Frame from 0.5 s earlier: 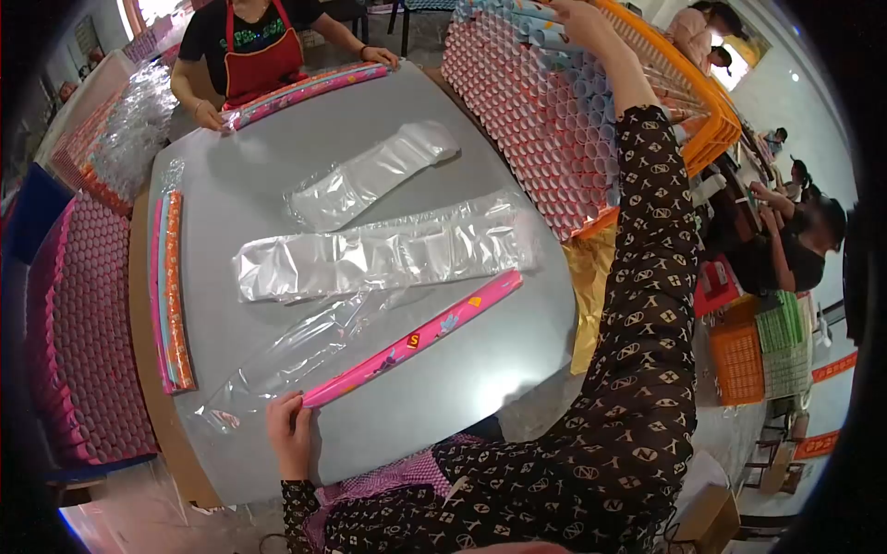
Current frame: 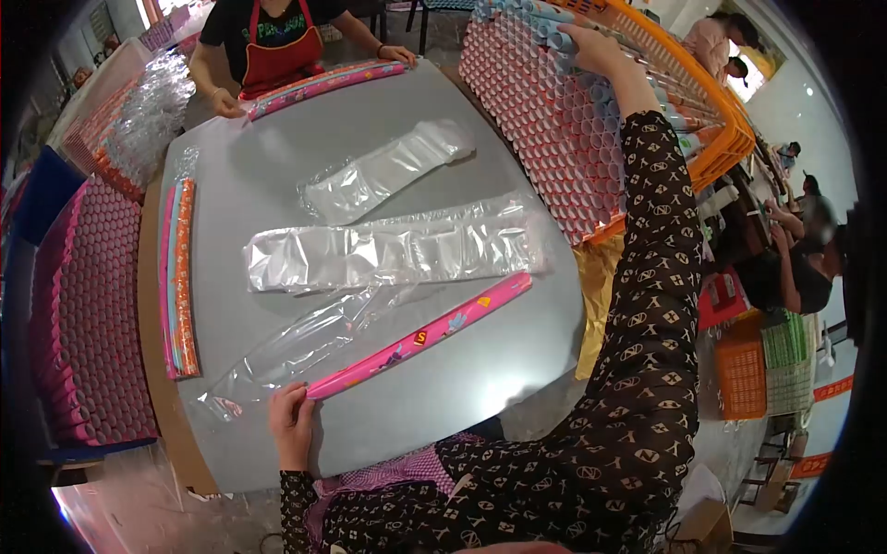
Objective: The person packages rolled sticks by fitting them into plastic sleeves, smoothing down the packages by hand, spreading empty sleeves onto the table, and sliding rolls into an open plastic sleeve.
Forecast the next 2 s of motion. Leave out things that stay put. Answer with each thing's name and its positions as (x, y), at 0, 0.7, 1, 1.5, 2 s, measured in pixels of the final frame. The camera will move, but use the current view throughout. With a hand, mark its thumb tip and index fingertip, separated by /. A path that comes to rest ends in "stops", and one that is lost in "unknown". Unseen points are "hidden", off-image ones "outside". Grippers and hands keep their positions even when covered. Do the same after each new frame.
light blue patterned paper roll: hidden hidden (514, 6) (535, 82) (474, 232)
right hand: (575, 52)/(559, 24) (546, 35)/(541, 29) (495, 33)/(487, 22) outside (691, 155)/(676, 132)

